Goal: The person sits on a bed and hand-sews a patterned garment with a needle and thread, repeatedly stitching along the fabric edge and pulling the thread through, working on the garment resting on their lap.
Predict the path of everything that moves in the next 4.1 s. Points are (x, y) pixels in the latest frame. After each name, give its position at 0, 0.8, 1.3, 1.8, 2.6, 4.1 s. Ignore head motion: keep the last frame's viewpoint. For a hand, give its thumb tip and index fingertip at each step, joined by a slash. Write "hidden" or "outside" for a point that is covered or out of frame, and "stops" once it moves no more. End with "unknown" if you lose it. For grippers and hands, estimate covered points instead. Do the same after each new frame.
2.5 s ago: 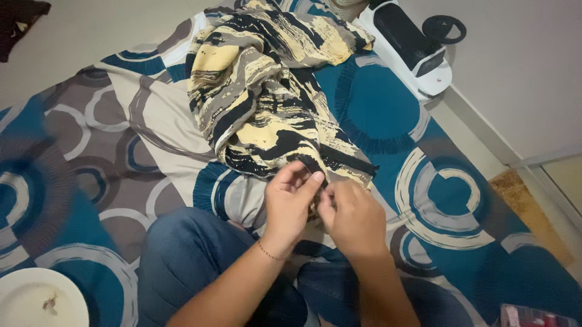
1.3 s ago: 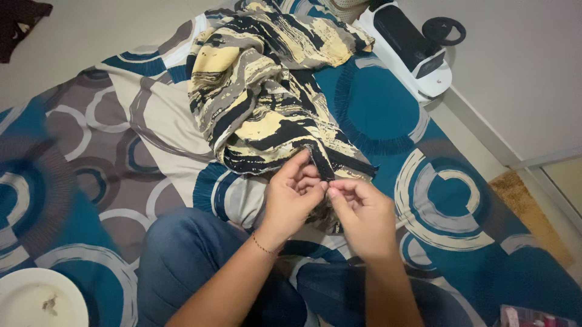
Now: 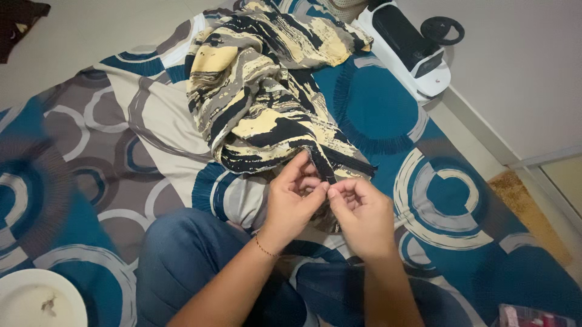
left hand: (325, 186)/(310, 150) (326, 188)/(315, 157) (326, 188)/(314, 155) (324, 188)/(307, 152) (325, 187)/(321, 164) (327, 188)/(326, 161)

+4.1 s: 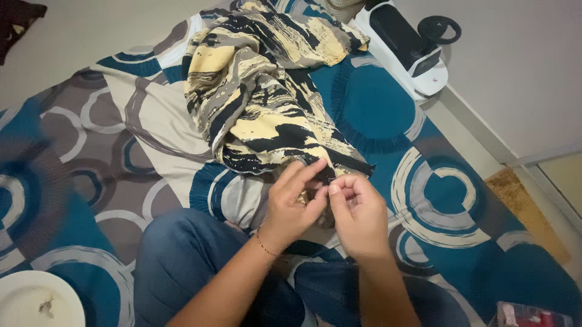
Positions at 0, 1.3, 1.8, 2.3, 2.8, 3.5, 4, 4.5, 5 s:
sewing needle with thread: (329, 183) (329, 183) (327, 179) (330, 174) (329, 179) (341, 189) (363, 177) (391, 180) (340, 174)
left hand: (326, 188)/(324, 161) (323, 190)/(324, 159) (322, 185)/(323, 166) (323, 187)/(330, 172) (323, 190)/(331, 175) (326, 197)/(333, 160) (325, 196)/(336, 162) (326, 198)/(337, 162) (325, 201)/(336, 161)
right hand: (333, 187)/(331, 187) (331, 187)/(330, 186) (328, 184)/(327, 182) (333, 183)/(338, 170) (330, 183)/(332, 178) (346, 204)/(354, 187) (367, 187)/(371, 184) (393, 191)/(399, 171) (342, 184)/(343, 176)

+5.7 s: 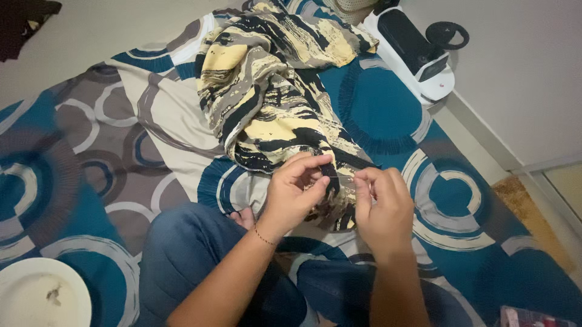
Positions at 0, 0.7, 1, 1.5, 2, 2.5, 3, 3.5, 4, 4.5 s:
sewing needle with thread: (354, 175) (335, 182) (337, 184) (336, 185) (337, 186) (335, 183) (334, 180) (337, 175) (366, 168) (340, 181)
left hand: (327, 182)/(330, 160) (329, 183)/(329, 156) (330, 184)/(330, 158) (330, 184)/(332, 159) (330, 186)/(337, 165) (328, 184)/(332, 158) (327, 181)/(326, 169) (327, 186)/(330, 173) (329, 186)/(333, 168) (330, 187)/(333, 158)
right hand: (356, 179)/(360, 176) (341, 189)/(343, 182) (339, 188)/(343, 183) (339, 189)/(340, 186) (339, 190)/(339, 188) (336, 186)/(336, 185) (336, 184)/(337, 184) (336, 181)/(341, 171) (376, 190)/(379, 179) (346, 192)/(350, 181)

